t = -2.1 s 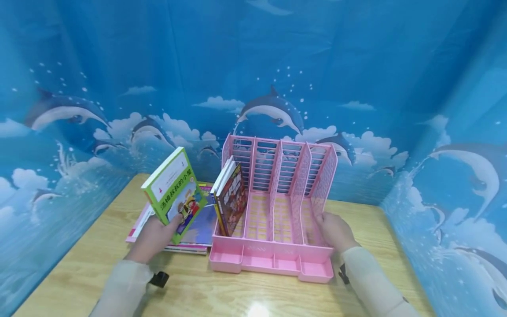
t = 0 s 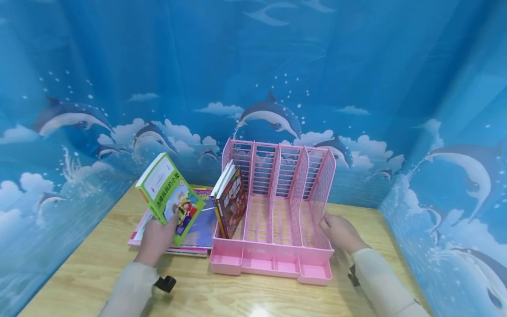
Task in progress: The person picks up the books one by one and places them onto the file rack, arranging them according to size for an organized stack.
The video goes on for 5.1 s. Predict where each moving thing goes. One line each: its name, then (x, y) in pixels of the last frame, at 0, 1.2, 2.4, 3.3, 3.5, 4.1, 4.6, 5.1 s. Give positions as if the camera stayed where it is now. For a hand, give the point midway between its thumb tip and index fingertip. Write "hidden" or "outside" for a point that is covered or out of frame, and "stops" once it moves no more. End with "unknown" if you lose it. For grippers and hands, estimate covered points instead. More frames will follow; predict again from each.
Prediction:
green book: (171, 197) (215, 187) (239, 201) (235, 197) (237, 191) stops
left hand: (175, 215) (220, 204) (242, 218) (234, 207) (237, 216) (221, 216) (216, 224) (189, 221)

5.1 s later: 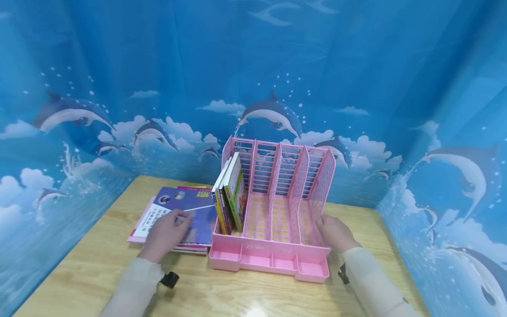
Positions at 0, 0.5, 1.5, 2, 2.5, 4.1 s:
blue-purple and white book: (180, 211) (178, 215) (172, 191) (181, 188) (175, 190) (252, 187)
left hand: (189, 218) (141, 230) (145, 187) (180, 220) (177, 222) (256, 207)

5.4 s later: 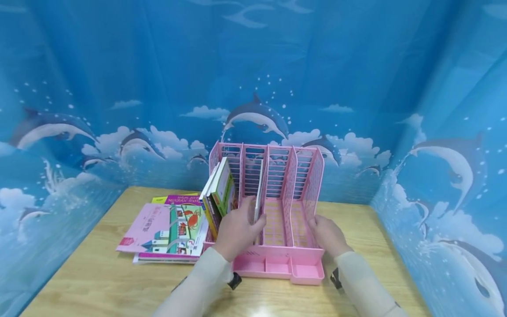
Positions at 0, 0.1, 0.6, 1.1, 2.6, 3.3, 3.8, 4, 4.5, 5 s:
blue-purple and white book: (260, 194) (258, 194) (238, 191) (242, 196) stops
light pink picture book: (164, 229) (164, 229) (164, 229) (164, 229) (164, 229) (146, 233) (142, 228) (119, 222) (125, 203) (147, 205)
left hand: (261, 210) (258, 203) (237, 192) (235, 193) (127, 239) (127, 241) (124, 233) (124, 218) (148, 196) (170, 203)

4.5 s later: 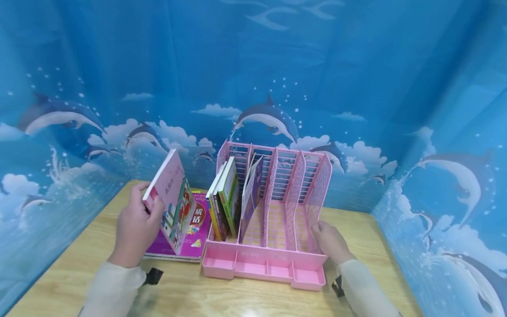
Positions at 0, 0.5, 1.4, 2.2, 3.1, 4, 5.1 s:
light pink picture book: (171, 201) (175, 199) (153, 205) hidden (264, 200) (250, 191) (260, 200)
left hand: (156, 191) (176, 200) (152, 215) unknown

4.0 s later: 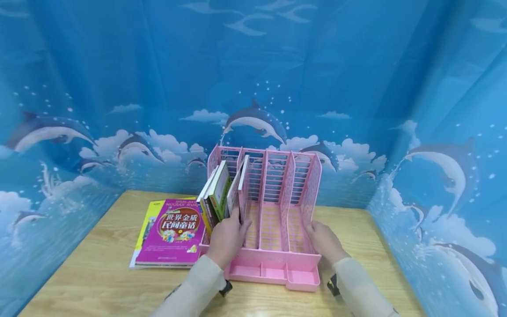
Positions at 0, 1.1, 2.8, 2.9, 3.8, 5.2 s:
light pink picture book: (243, 194) (268, 190) stops
magenta book: (173, 232) (173, 232) (165, 237) (164, 235) (154, 223) (134, 232)

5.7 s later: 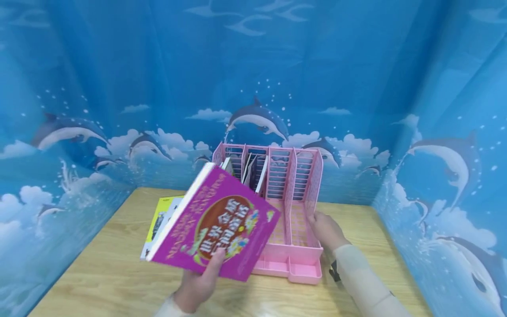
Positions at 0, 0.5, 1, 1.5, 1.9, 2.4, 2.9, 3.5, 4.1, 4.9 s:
magenta book: (219, 225) (278, 190) (280, 200) (269, 199) (267, 196) (269, 195) (271, 201) stops
white illustrated book: (164, 225) (164, 225) (164, 225) (164, 225) (164, 225) (164, 225) (164, 225) (164, 225) (169, 219) (157, 203)
left hand: (218, 236) (276, 201) (279, 210) (271, 198) (264, 190) (268, 191) (216, 214) (160, 244) (161, 245) (162, 217)

